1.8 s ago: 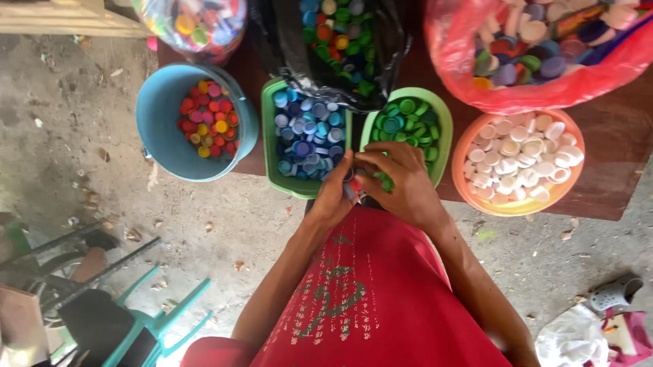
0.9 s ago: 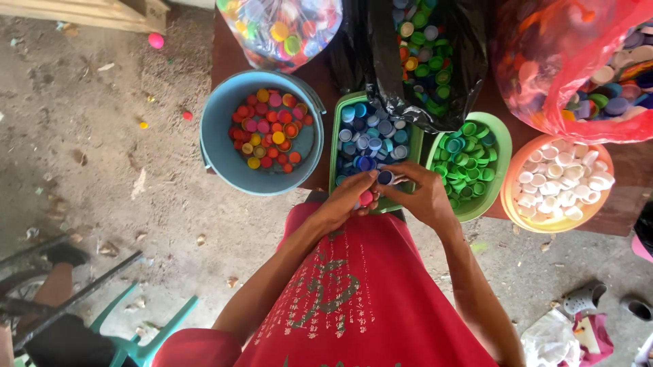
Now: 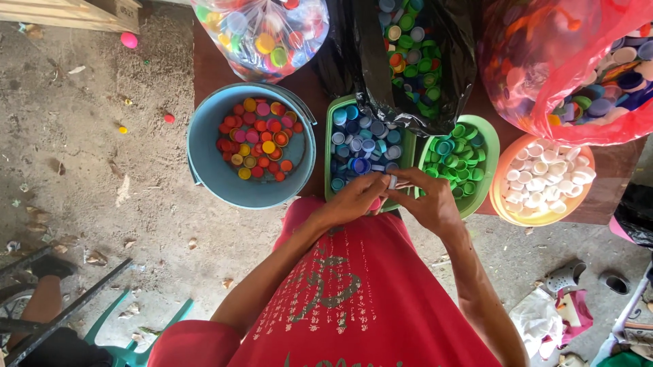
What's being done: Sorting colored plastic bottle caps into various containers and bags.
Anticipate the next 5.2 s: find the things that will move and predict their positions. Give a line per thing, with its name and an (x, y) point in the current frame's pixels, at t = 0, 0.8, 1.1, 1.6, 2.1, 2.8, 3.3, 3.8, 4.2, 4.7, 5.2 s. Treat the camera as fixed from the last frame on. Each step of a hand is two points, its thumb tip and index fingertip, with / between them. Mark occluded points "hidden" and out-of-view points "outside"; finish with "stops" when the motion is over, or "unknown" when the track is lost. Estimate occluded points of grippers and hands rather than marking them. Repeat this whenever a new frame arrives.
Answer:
pink bottle cap: (375, 205) (369, 195) (366, 184) (362, 186) (293, 154) hidden hidden hidden hidden hidden hidden
pale blue bottle cap: (393, 182) (402, 172) hidden hidden hidden hidden hidden hidden hidden hidden hidden
orange bottle cap: hidden hidden hidden hidden hidden (328, 186) (311, 188) (261, 150) hidden hidden hidden
orange bottle cap: hidden hidden hidden hidden hidden hidden hidden hidden (320, 188) (297, 187) hidden
handful of mixed bottle caps: (373, 203) (367, 194) (361, 189) (357, 190) (335, 186) (329, 188) (323, 189) (319, 187) (318, 191) (316, 190) (331, 184)
left hand: (387, 181)/(392, 192) (368, 164)/(377, 193) (356, 155)/(373, 176) (351, 157)/(372, 175) (323, 153)/(344, 167) (307, 152)/(340, 164) (306, 155)/(338, 168) (296, 153)/(333, 168) (289, 152)/(332, 166) (289, 152)/(330, 167) (327, 165)/(336, 161)
right hand: (388, 194)/(391, 171) (396, 186)/(405, 160) (398, 176)/(411, 152) (363, 200)/(362, 176) (313, 182)/(308, 150) (313, 201)/(306, 183) (318, 203)/(307, 183) (296, 182)/(279, 156) (307, 205)/(297, 186) (306, 205)/(292, 185) (348, 168)/(352, 148)

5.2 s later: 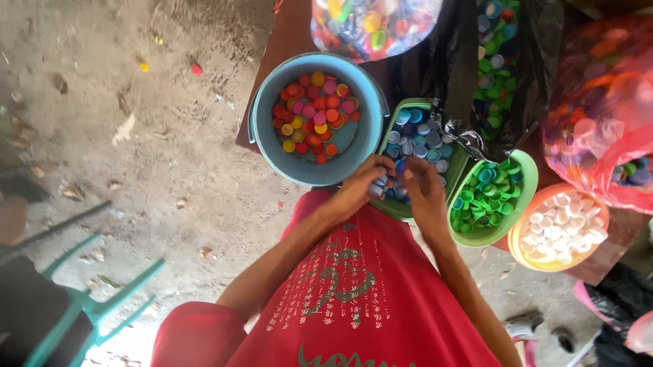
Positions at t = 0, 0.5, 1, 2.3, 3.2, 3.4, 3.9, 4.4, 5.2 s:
left hand: (382, 169)/(391, 167) (466, 227)/(476, 218) (488, 238)/(498, 222) (338, 171)/(345, 157) (383, 230)/(394, 219) (382, 233)/(391, 220) (383, 239)/(383, 220) (377, 249)/(371, 231) (389, 237)/(380, 224)
right hand: (402, 178)/(409, 160) (461, 194)/(440, 182) (451, 193)/(432, 185) (499, 233)/(487, 223) (444, 259)/(451, 245) (446, 259)/(450, 248) (564, 245)/(568, 240) (631, 195)/(638, 177) (564, 162)/(619, 130)

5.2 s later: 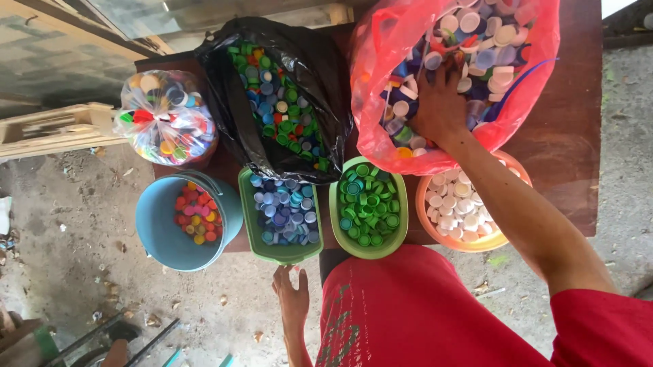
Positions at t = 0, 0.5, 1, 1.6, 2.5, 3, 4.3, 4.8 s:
handful of assorted bottle caps: hidden hidden hidden (432, 74) (448, 126) (433, 142) (437, 115) (435, 124)
left hand: (303, 273)/(293, 265) (310, 273)/(299, 263) (310, 271)/(299, 262) (305, 274)/(299, 266) (345, 232)/(343, 216) (425, 147)/(411, 142) (404, 116)/(396, 111) (431, 117)/(423, 84)
right hand: (408, 122)/(421, 68) (412, 115)/(423, 66) (406, 108)/(422, 72) (419, 87)/(428, 61) (455, 108)/(446, 108) (455, 123)/(439, 119) (463, 100)/(450, 81) (457, 117)/(444, 99)

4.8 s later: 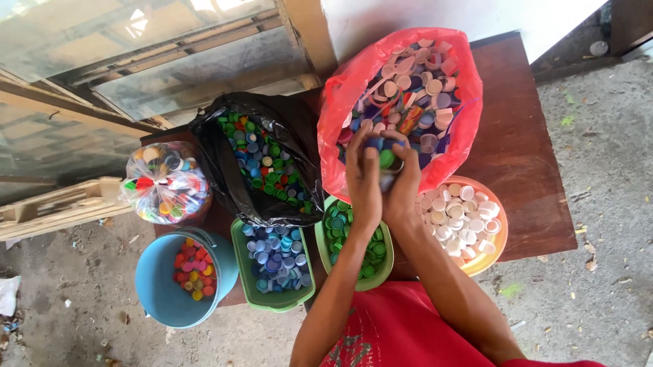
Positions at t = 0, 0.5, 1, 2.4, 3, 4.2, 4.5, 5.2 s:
handful of assorted bottle caps: (383, 156) (361, 179) (365, 186) (330, 243) (358, 254) (285, 282) (334, 264) (398, 240)
white bottle cap: hidden (374, 193) (380, 198) (339, 248) (367, 261) (289, 292) (380, 271) hidden
cream bottle cap: hidden (357, 180) (358, 186) (328, 248) (356, 259) (285, 291) (332, 273) (400, 254)
lavender bottle cap: hidden (371, 175) (370, 182) (336, 226) (364, 240) (290, 271) (342, 254) (411, 229)
nested blue and orange caps: hidden (364, 158) (350, 171) (320, 232) (348, 244) (278, 276) (329, 255) (395, 228)
left hand: (374, 150)/(365, 125) (335, 163)/(351, 145) (343, 169)/(354, 155) (316, 228)/(323, 224) (343, 237)/(354, 235) (273, 270)/(281, 267) (325, 249)/(335, 249) (389, 224)/(405, 224)
right hand: (402, 148)/(388, 134) (396, 164)/(367, 142) (402, 187)/(407, 166) (402, 235)/(400, 221) (366, 294)/(360, 283) (299, 302)/(289, 293) (382, 285)/(383, 274) (396, 270)/(403, 242)

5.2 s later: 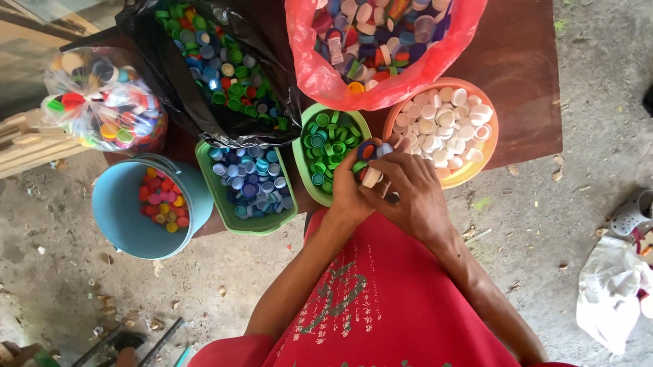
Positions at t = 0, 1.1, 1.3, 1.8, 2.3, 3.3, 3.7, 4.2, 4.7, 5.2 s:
handful of assorted bottle caps: (370, 163) (376, 165) (355, 171) (279, 200) (240, 201) (252, 205) (245, 205) (247, 205) (217, 217) (208, 220)
lavender bottle cap: (385, 151) (389, 153) (372, 153) (225, 200) hidden hidden hidden hidden hidden hidden
nested blue and orange caps: (367, 151) (371, 155) (351, 162) (276, 191) (235, 192) hidden hidden hidden (234, 193) (226, 204)
left hand: (361, 146)/(378, 145) (364, 145)/(381, 145) (342, 152)/(357, 152) (265, 185)/(279, 181) (228, 186)/(237, 184) (240, 189)/(250, 187) (237, 188)/(246, 187) (236, 188)/(246, 186) (215, 199)/(226, 207) (220, 214)/(229, 214)
right hand: (367, 193)/(375, 161) (393, 169)/(393, 139) (374, 170)/(377, 142) (250, 206)/(239, 173) (237, 222)/(234, 204) (218, 219)/(209, 207) (231, 217)/(223, 207) (222, 217)/(212, 197) (235, 202)/(232, 184) (231, 215)/(226, 197)

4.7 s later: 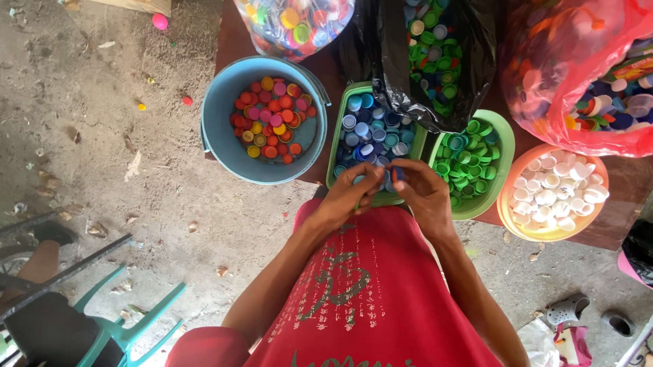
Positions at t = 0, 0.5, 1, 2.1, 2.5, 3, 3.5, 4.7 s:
handful of assorted bottle caps: (361, 188) (361, 189) (362, 196) (354, 195) (354, 197) (355, 214) (369, 212) hidden
nested blue and orange caps: (397, 174) (398, 185) (392, 196) (386, 196) (381, 200) (375, 207) (383, 200) (352, 178)
left hand: (375, 170)/(375, 182) (392, 193)/(389, 195) (385, 208)/(386, 202) (382, 208)/(378, 199) (375, 211)/(377, 199) (372, 221)/(368, 203) (378, 213)/(370, 200) (348, 188)/(339, 176)
right hand: (396, 184)/(396, 164) (398, 198)/(396, 176) (394, 212)/(389, 187) (394, 205)/(384, 193) (383, 215)/(379, 190) (381, 218)/(375, 200) (389, 207)/(385, 193) (354, 187)/(351, 169)

